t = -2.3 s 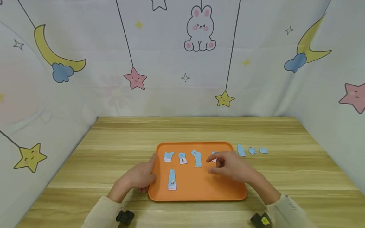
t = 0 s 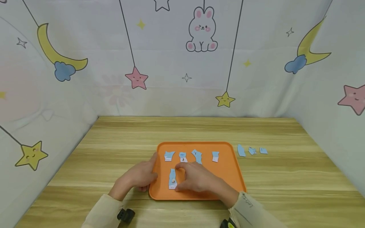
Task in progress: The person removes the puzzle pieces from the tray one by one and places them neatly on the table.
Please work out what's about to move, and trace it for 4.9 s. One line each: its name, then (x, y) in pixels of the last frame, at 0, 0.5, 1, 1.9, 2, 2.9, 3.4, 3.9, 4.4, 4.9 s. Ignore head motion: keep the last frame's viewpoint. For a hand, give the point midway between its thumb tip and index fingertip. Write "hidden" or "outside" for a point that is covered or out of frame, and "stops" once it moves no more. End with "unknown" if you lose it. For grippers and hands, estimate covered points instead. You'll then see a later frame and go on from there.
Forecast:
long blue puzzle piece with pale pink end: (173, 179) (172, 179) (173, 179) (181, 175) (183, 174) (198, 171) (205, 169) (213, 168) (220, 166) (229, 165)
right hand: (172, 177) (172, 177) (172, 177) (180, 172) (182, 171) (196, 169) (203, 167) (211, 166) (218, 165) (226, 164)

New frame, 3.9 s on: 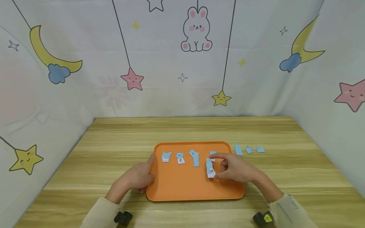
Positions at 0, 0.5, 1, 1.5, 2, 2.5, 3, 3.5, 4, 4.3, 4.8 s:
long blue puzzle piece with pale pink end: (210, 168) (217, 166) (226, 165) (234, 164) (242, 163) (252, 162) (261, 161) (266, 159) (272, 154) (272, 151) (272, 151)
right hand: (208, 166) (215, 164) (223, 163) (231, 162) (239, 161) (250, 159) (258, 159) (263, 157) (268, 152) (269, 149) (268, 149)

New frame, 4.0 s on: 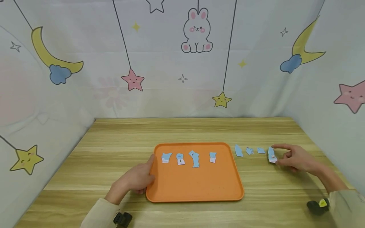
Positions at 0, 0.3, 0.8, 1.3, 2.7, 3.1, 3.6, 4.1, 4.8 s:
right hand: (268, 153) (270, 150) (269, 150) (269, 148) (239, 150) (229, 152) (220, 153) (214, 155) (211, 158)

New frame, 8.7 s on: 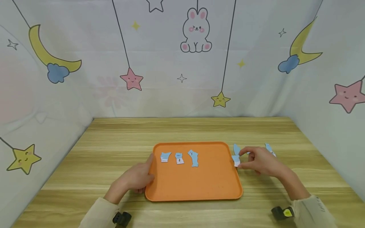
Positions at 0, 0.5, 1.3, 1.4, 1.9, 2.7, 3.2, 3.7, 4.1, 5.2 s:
small blue and pale pink puzzle piece: (236, 161) (241, 164) (241, 168) (241, 168) (241, 171) stops
right hand: (234, 161) (239, 164) (237, 167) (237, 166) (235, 160) (219, 159) (208, 158) (199, 158) (194, 157) (191, 160)

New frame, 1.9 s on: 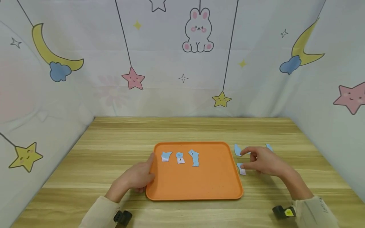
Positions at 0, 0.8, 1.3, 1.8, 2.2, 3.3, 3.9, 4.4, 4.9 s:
curved blue puzzle piece: (195, 158) (195, 158) (195, 158) (195, 158) (195, 158) (194, 158) (196, 161) (201, 162) (205, 162)
right hand: (236, 160) (220, 159) (209, 158) (200, 158) (195, 157) (192, 160) (194, 162) (199, 164) (203, 164)

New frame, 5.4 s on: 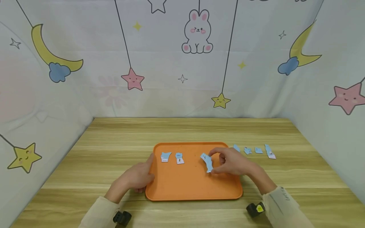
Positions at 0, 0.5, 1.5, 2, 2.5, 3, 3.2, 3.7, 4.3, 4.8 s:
curved blue puzzle piece: (208, 162) (213, 161) (227, 160) (236, 161) (244, 162) (251, 163) (252, 164) (252, 164) (253, 167) (253, 167)
right hand: (207, 164) (212, 163) (225, 162) (234, 163) (242, 163) (248, 164) (249, 165) (249, 165) (245, 160) (232, 158)

